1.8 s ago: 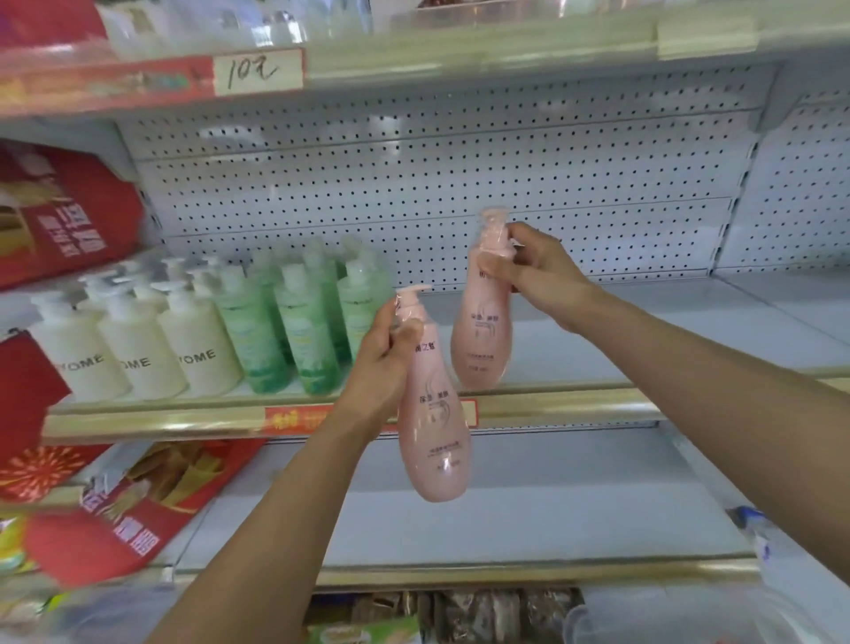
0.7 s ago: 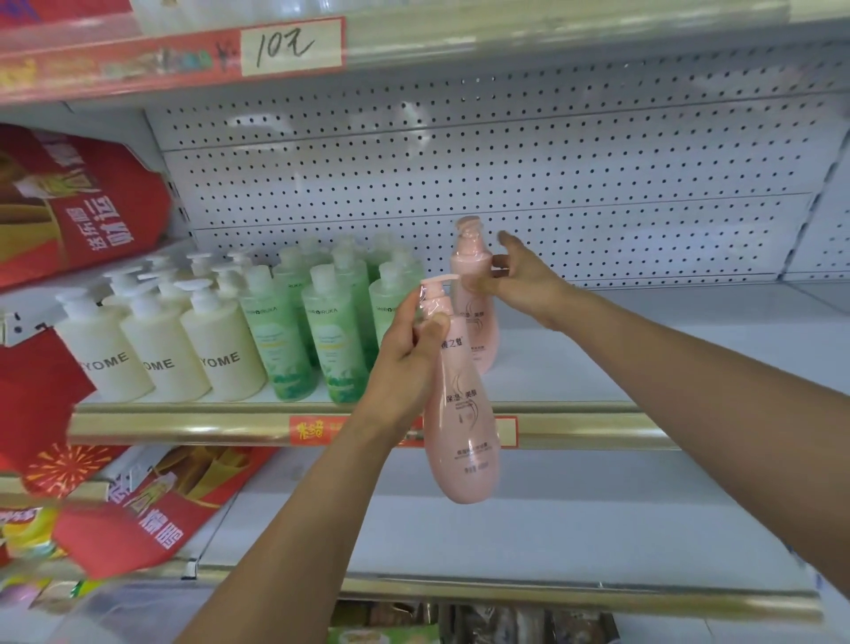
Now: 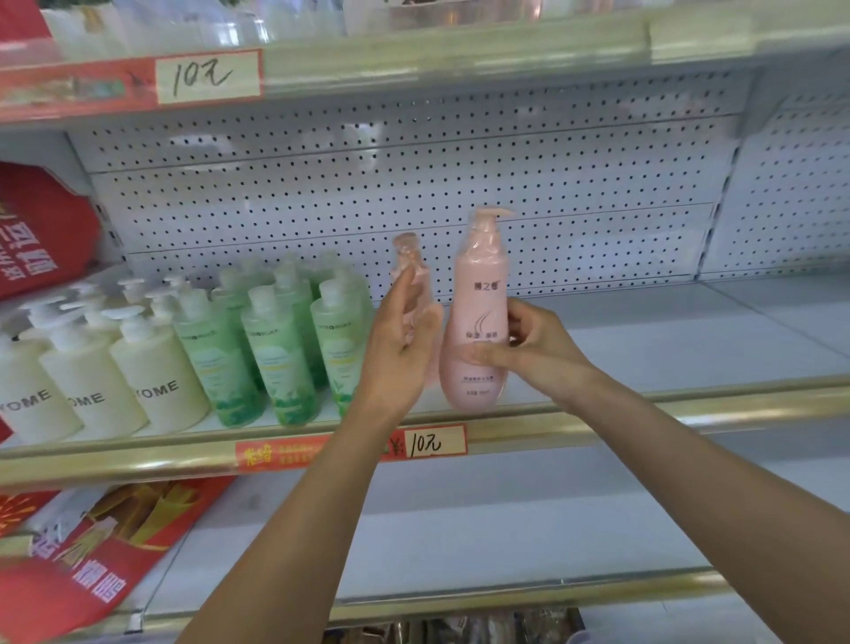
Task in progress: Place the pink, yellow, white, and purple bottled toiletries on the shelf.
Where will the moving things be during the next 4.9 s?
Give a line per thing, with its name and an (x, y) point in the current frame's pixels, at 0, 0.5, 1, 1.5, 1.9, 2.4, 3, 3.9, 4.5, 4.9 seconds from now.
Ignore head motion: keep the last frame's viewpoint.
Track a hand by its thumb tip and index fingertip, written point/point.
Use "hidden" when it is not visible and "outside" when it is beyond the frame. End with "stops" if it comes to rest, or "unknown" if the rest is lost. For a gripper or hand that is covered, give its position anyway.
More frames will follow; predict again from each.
yellow bottle with black pump: hidden hidden hidden outside outside outside outside outside outside (710, 479)
yellow bottle with black pump: hidden hidden hidden outside outside outside outside outside (629, 603) (591, 544)
left hand: (435, 304)/(415, 263) (442, 384)/(430, 342) (461, 398)/(443, 350) (588, 529)/(576, 479) outside outside outside outside/(626, 611) (640, 579)/(592, 505) (602, 504)/(567, 463)
right hand: (463, 356)/(472, 319) (462, 354)/(474, 319) (464, 359)/(486, 317) (639, 512)/(637, 474) outside outside outside outside outside/(737, 568) (731, 487)/(692, 402)

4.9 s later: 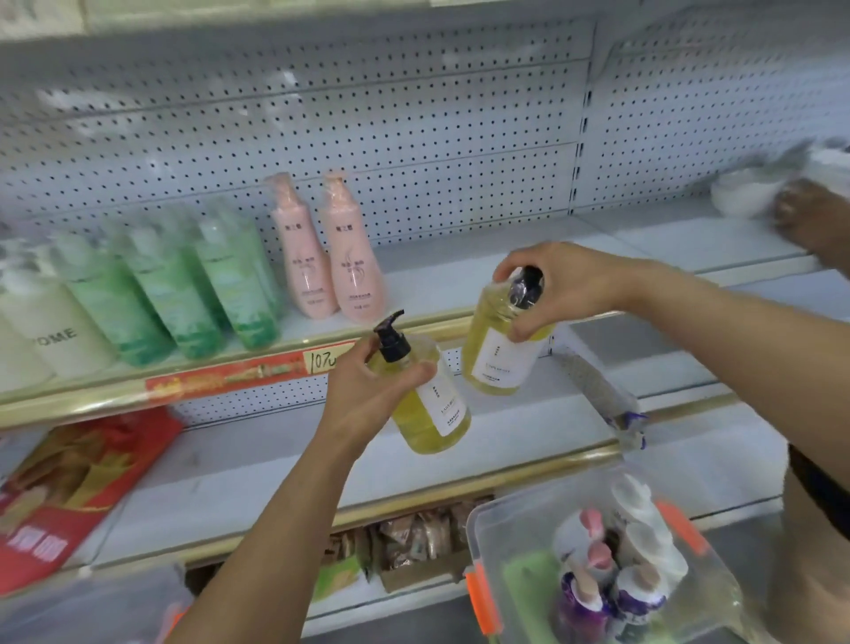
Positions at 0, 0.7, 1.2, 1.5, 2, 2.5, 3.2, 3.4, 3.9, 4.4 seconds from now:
yellow bottle with black pump: (506, 337) (416, 266) (402, 261) (398, 259) (390, 252) stops
yellow bottle with black pump: (422, 394) (385, 336) (378, 332) (374, 333) (387, 329) (419, 261) (426, 268) stops
left hand: (430, 365)/(410, 344) (388, 309)/(371, 295) (379, 308)/(366, 293) (370, 309)/(361, 292) (385, 294)/(372, 272) (417, 274)/(385, 241) (422, 291)/(399, 261) (418, 301)/(397, 268) (445, 331)/(436, 319) (543, 529)/(535, 514)
right hand: (511, 337)/(496, 285) (410, 262)/(398, 224) (399, 256)/(381, 219) (390, 254)/(386, 193) (389, 345)/(373, 306) (407, 287)/(431, 239) (409, 286)/(439, 249) (410, 286)/(440, 249) (474, 326)/(479, 299) (610, 536)/(605, 523)

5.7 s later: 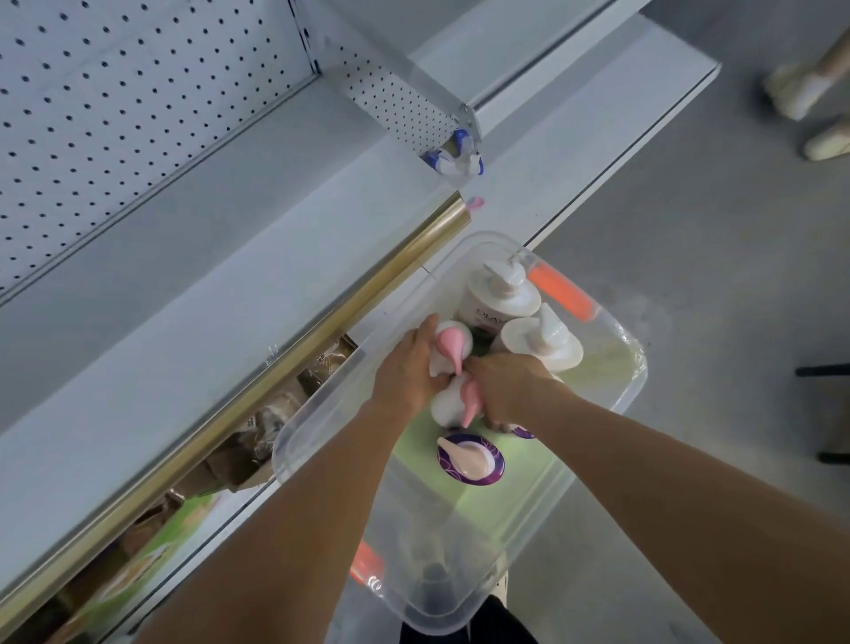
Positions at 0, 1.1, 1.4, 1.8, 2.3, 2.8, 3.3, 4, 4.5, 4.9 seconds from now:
white Dove bottle with pink pump: (458, 401) (441, 393) (443, 398) (443, 398) (353, 429) hidden hidden hidden hidden hidden
white Dove bottle with pink pump: (450, 348) (393, 412) (391, 413) (374, 439) (144, 483) hidden hidden hidden hidden hidden
left hand: (453, 374)/(434, 314) (416, 445)/(384, 391) (410, 437)/(379, 403) (390, 453)/(353, 409) (54, 481)/outside unknown
right hand: (496, 407)/(475, 375) (459, 407)/(431, 346) (465, 426)/(438, 370) (458, 420)/(438, 365) (345, 367)/(312, 267) unknown

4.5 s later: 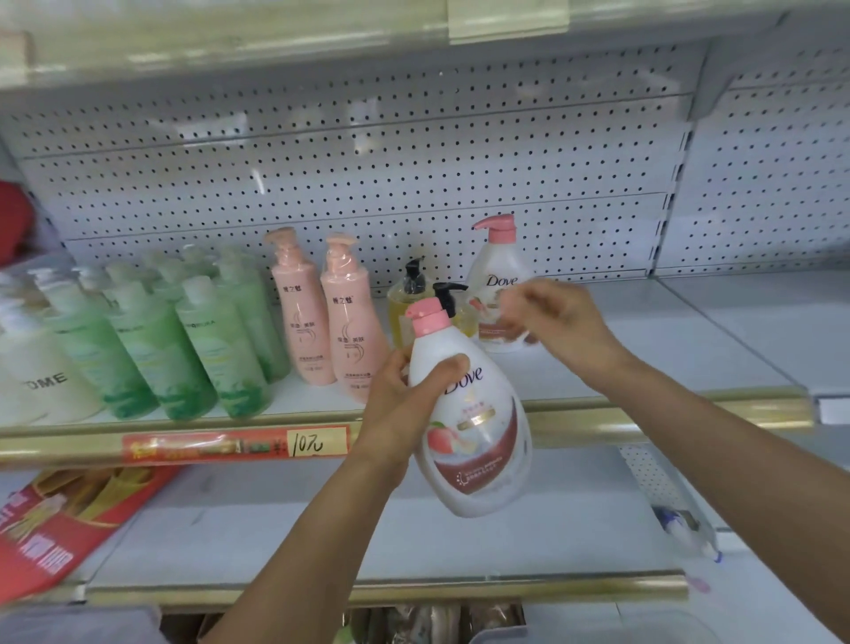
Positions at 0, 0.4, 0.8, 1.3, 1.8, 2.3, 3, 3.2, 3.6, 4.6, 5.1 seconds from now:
yellow bottle with black pump: (456, 316) (456, 316) (456, 316) (452, 349) (448, 350) (436, 349) stops
white Dove bottle with pink pump: (467, 418) (516, 384) (541, 320) (528, 329) (523, 328) (515, 302) stops
left hand: (466, 362)/(446, 352) (540, 349)/(506, 309) (522, 383)/(495, 330) (480, 361)/(418, 301) (469, 361)/(420, 294) (553, 473)/(510, 409) outside outside outside/(699, 639) outside outside/(639, 608)
right hand: (496, 305)/(497, 303) (524, 427)/(525, 360) (533, 360)/(561, 305) (524, 359)/(540, 311) (522, 358)/(542, 312) (618, 457)/(625, 405) outside outside outside outside outside/(751, 628)

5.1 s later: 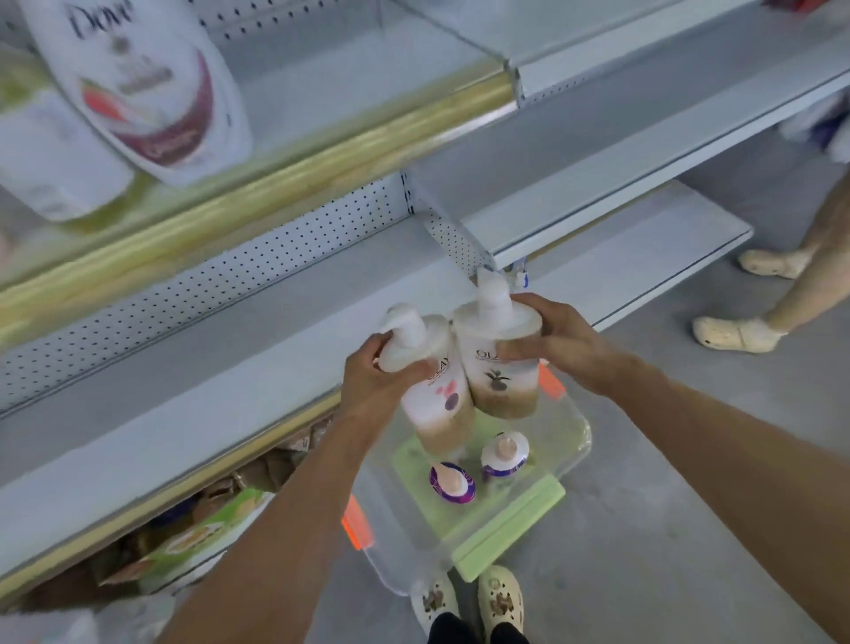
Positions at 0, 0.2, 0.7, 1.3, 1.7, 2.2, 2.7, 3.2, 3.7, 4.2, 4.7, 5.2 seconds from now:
Olay bottle with green leaf: (499, 352) (480, 333) (424, 232) outside outside outside outside outside outside stops
Olay bottle with pink flower: (430, 382) (400, 377) (318, 332) (210, 217) (201, 203) (214, 218) (200, 212) (197, 208) (206, 183) outside outside outside
left hand: (439, 367)/(414, 339) (395, 330)/(378, 305) (250, 191)/(269, 222) (113, 39)/(134, 65) (114, 26)/(133, 55) (118, 55)/(141, 79) (102, 48)/(135, 85) (89, 41)/(118, 70) outside outside outside (230, 14)/outside
right hand: (500, 355)/(491, 307) (482, 304)/(467, 271) (389, 79)/(387, 115) outside outside (273, 62)/(315, 13) (269, 41)/outside (264, 44)/outside (183, 107)/(185, 68) (250, 43)/outside (265, 15)/outside (266, 38)/outside

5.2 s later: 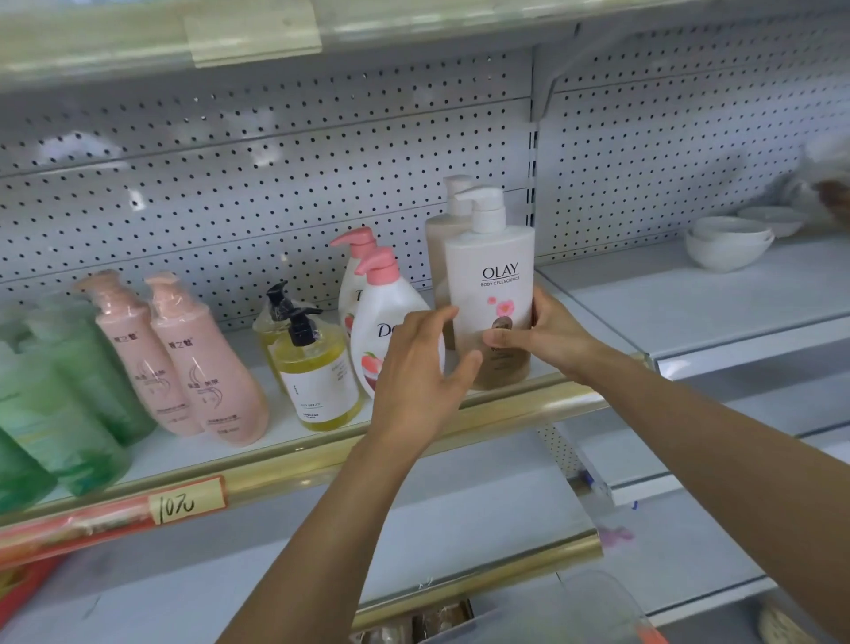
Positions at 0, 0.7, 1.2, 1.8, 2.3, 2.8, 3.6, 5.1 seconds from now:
white and purple Lux bottle: hidden outside outside outside outside (641, 544) (598, 270) (615, 256)
magenta Lux pump bottle: hidden outside outside outside outside (534, 608) (593, 458) (603, 413)
left hand: (477, 348)/(454, 304) (535, 577)/(511, 529) outside outside outside (549, 522)/(519, 489) (583, 382)/(533, 372) (603, 348)/(548, 337)
right hand: (483, 343)/(498, 293) (603, 554)/(592, 515) outside outside outside (648, 487)/(631, 444) (596, 233)/(595, 206) (610, 400)/(592, 335)

